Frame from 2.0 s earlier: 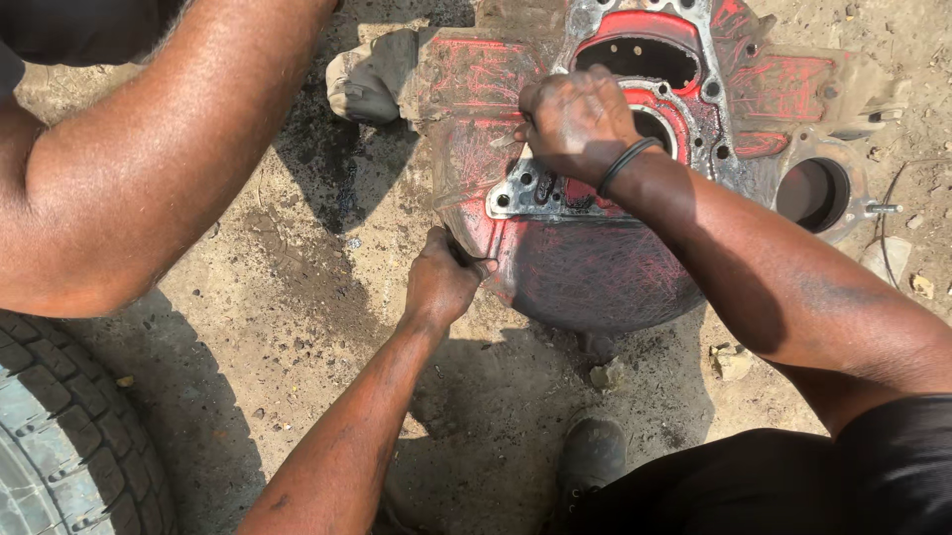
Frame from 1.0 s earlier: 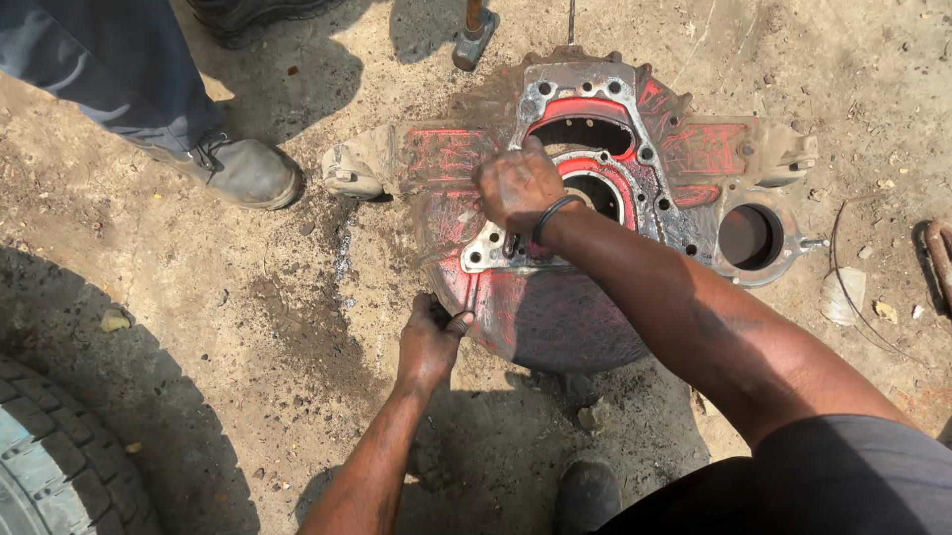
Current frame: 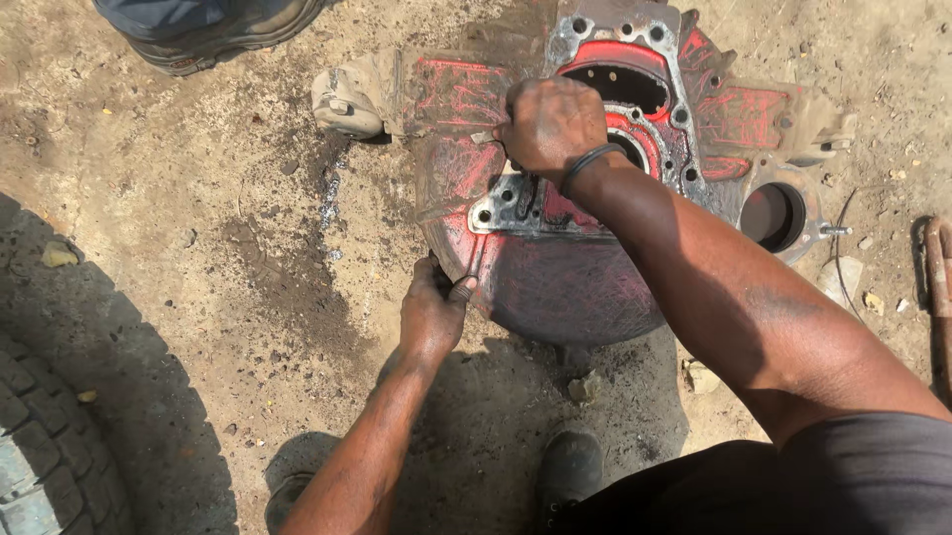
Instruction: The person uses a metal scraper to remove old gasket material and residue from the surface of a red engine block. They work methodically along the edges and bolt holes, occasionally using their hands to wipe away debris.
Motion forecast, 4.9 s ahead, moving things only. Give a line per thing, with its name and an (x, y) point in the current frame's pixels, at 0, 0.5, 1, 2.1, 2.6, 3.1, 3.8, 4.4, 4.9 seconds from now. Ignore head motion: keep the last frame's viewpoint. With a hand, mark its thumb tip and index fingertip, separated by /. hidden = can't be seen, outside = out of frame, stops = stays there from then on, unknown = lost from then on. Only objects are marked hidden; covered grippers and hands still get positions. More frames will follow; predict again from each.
flat metal scraper: (489, 135) (448, 153) (492, 174) (465, 189) (493, 171) (488, 181) (493, 190) (498, 200) (538, 161)
left hand: (471, 276)/(447, 262) (476, 278)/(448, 262) (476, 282)/(447, 268) (473, 277)/(448, 267) (471, 275)/(443, 265) (473, 274)/(449, 266) (477, 279)/(448, 261) (492, 236)/(500, 247) (478, 278)/(479, 293)
right hand: (495, 122)/(513, 111) (463, 153)/(478, 139) (496, 149)/(511, 142) (478, 187)/(497, 174) (494, 163)/(512, 152) (491, 165)/(516, 158) (530, 145)/(537, 145) (520, 167)/(539, 96) (522, 146)/(528, 164)

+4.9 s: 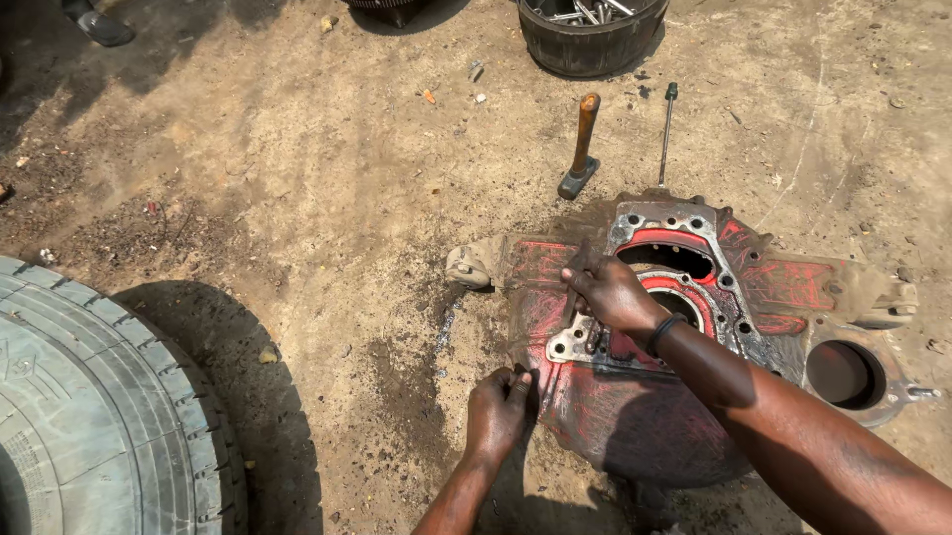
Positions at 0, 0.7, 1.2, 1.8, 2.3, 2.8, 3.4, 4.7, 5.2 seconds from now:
flat metal scraper: (574, 288) (559, 256) (570, 241) (563, 252) (553, 272) (565, 274) (558, 275) (547, 284) (558, 266)
left hand: (526, 375)/(527, 390) (517, 337)/(496, 332) (515, 341)/(484, 335) (526, 346)/(487, 342) (526, 347)/(487, 339) (532, 352)/(492, 340) (529, 345)/(488, 334) (527, 334)/(488, 328) (524, 337)/(486, 333)
right hand: (561, 277)/(567, 291) (552, 271)/(566, 269) (561, 250)/(570, 258) (554, 266)/(562, 269) (554, 274)/(554, 281) (560, 277)/(559, 276) (560, 278)/(560, 284) (544, 287)/(547, 290) (551, 276)/(553, 284)

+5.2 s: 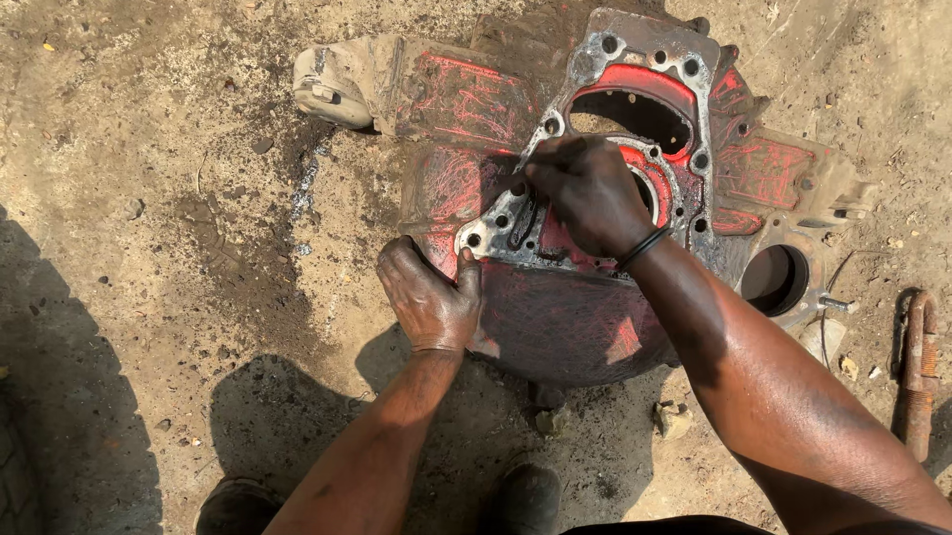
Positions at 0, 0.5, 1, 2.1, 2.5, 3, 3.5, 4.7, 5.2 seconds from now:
flat metal scraper: (533, 159) (521, 162) (503, 177) (509, 182) (515, 168) (505, 177) (515, 174) (516, 184) (519, 172)
right hand: (521, 177)/(521, 185) (510, 183)/(505, 179) (499, 184)/(500, 188) (511, 189)/(515, 191) (503, 188)/(500, 191) (501, 194)/(497, 205) (505, 183)/(501, 188) (513, 190)/(514, 197) (509, 195)/(508, 194)

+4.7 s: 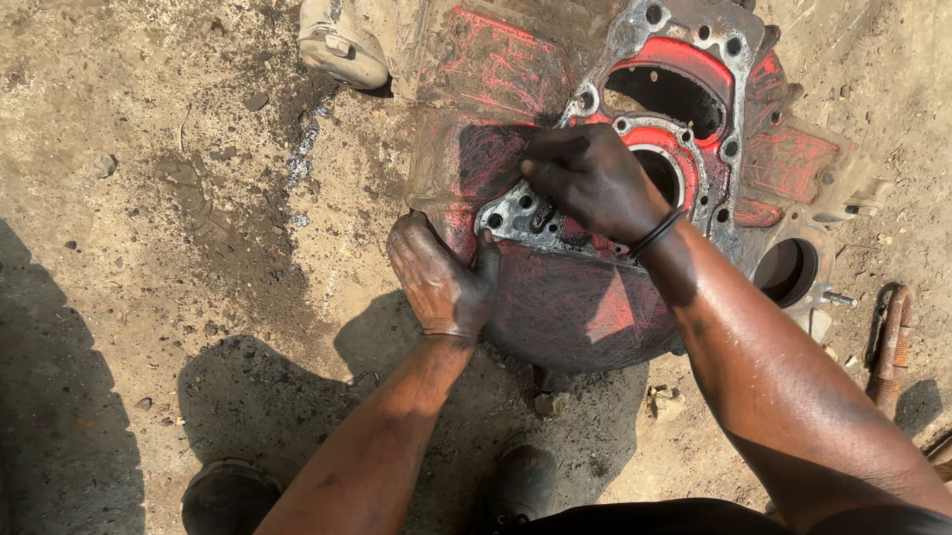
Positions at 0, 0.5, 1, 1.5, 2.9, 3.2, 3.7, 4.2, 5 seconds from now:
flat metal scraper: (538, 155) (543, 141) (569, 136) (545, 161) (545, 128) (562, 128) (543, 143) (566, 118) (532, 144)
right hand: (536, 160)/(535, 169) (530, 165)/(527, 164) (545, 163)/(542, 162) (532, 166)/(529, 165) (525, 144)/(528, 151) (537, 143)/(536, 150) (535, 151)/(534, 157) (547, 133)/(551, 145) (522, 152)/(528, 157)

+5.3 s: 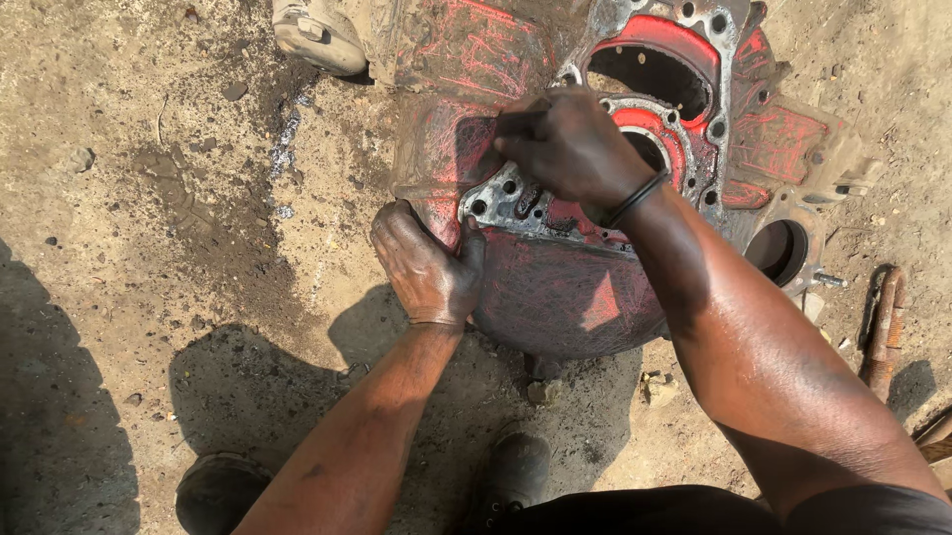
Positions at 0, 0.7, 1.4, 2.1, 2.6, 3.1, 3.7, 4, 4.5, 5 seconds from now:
flat metal scraper: (513, 128) (537, 94) (533, 126) (494, 191) (503, 177) (521, 139) (515, 142) (508, 136) (487, 158) (514, 140)
right hand: (504, 135)/(505, 135) (519, 106)/(523, 118) (501, 137)/(500, 134) (492, 192)/(497, 189) (490, 169)/(504, 172) (497, 146)/(510, 156) (485, 172)/(486, 174) (476, 171)/(480, 168) (469, 183)/(481, 187) (489, 171)/(501, 172)

